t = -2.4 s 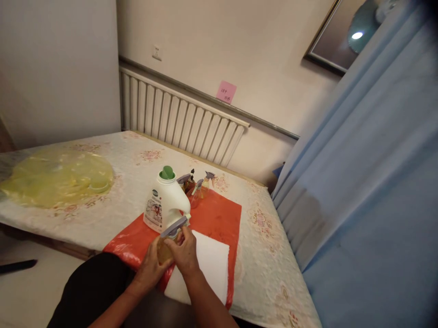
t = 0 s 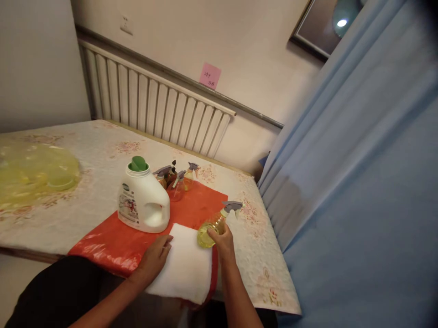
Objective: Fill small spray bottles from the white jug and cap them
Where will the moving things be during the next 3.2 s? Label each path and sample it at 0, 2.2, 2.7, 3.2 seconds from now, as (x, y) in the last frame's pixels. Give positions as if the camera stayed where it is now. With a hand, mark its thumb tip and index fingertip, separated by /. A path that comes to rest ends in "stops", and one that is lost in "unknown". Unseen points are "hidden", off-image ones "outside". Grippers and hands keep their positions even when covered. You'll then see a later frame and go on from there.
yellow spray bottle: (211, 231) (223, 193) stops
right hand: (209, 228)/(214, 219) (227, 191)/(230, 192) (186, 186)/(187, 182) (181, 183)/(180, 182)

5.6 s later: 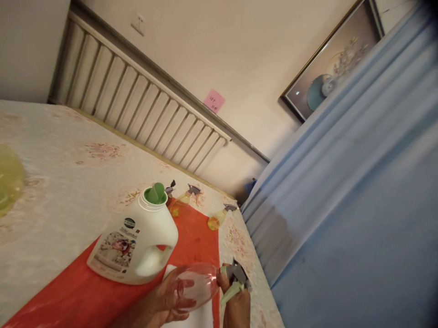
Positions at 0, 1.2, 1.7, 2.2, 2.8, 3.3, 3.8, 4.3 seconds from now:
clear pink bottle: (194, 285) (193, 286) (192, 289) (193, 284) (192, 283) (189, 290) (182, 295) (175, 292)
grey and pale green spray head with tube: hidden (233, 278) (231, 278) (232, 278) (231, 275) (237, 278) (243, 280) (251, 282)
left hand: (178, 291)/(186, 266) (180, 285)/(186, 269) (176, 275)/(184, 275) (180, 289)/(184, 271) (179, 281)/(187, 269) (175, 279)/(185, 280) (165, 285)/(176, 286) (155, 284)/(168, 285)

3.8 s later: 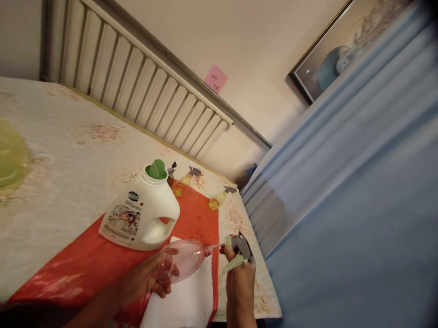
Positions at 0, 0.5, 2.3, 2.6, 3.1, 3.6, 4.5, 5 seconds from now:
clear pink bottle: (183, 260) (177, 258) (174, 254) (175, 253) (174, 262) (171, 265) (166, 264) (166, 269)
grey and pale green spray head with tube: (238, 248) (245, 249) (192, 227) (189, 229) stops
left hand: (168, 251)/(179, 252) (159, 250)/(171, 251) (155, 246)/(168, 253) (158, 247)/(171, 252) (161, 259)/(171, 243) (165, 282)/(173, 245) (158, 282)/(168, 245) (154, 284)/(167, 246)
right hand: (226, 244)/(230, 237) (238, 242)/(243, 237) (195, 231)/(197, 232) (189, 256)/(189, 241) (177, 270)/(185, 246) (169, 280)/(177, 249) (165, 279)/(173, 246) (177, 227)/(180, 216)

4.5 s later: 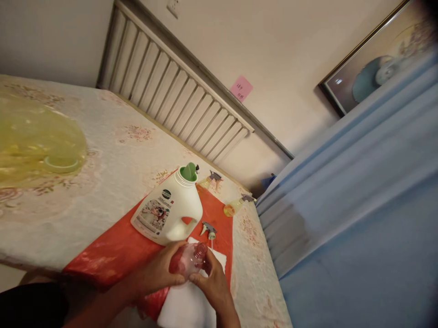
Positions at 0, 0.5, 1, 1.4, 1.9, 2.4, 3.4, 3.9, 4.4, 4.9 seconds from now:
clear pink bottle: (188, 261) (187, 266) (182, 264) (182, 255) (183, 244) (183, 241) (184, 235) stops
white jug with green spout: (170, 210) (170, 210) (165, 201) (197, 188) (246, 234) (250, 281) (244, 278) (245, 276) (246, 275) (247, 274)
left hand: (180, 278)/(189, 244) (176, 279)/(188, 245) (171, 285)/(184, 247) unknown
right hand: (188, 276)/(195, 245) (200, 228)/(202, 217) (180, 210)/(185, 206) (216, 199)/(218, 194) (267, 235)/(269, 234) (261, 267)/(260, 244) (253, 260)/(245, 243) (250, 256)/(242, 240) (251, 253)/(243, 237) (250, 251)/(243, 235)

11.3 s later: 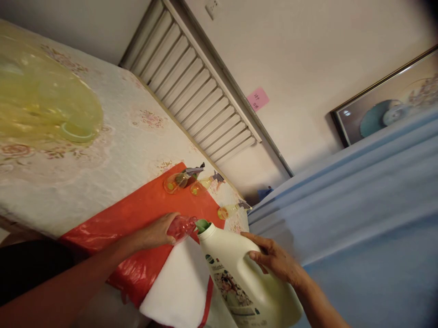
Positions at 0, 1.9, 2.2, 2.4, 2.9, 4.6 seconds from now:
clear pink bottle: (181, 228) (180, 228) (181, 227) (180, 227) (179, 236) (176, 238)
grey and pale green spray head with tube: hidden hidden hidden (200, 227) hidden (212, 221)
white jug with green spout: (244, 275) (232, 276) (233, 267) (231, 253) (217, 205) (178, 191)
left hand: (175, 239)/(182, 216) (175, 240)/(182, 216) (175, 238)/(179, 214) (174, 239)/(179, 215) (171, 249)/(180, 224) (168, 250)/(181, 221)
right hand: (247, 253)/(240, 236) (240, 262)/(234, 242) (247, 257)/(245, 253) (249, 250)/(248, 245) (233, 208)/(233, 202) (209, 217)/(208, 221)

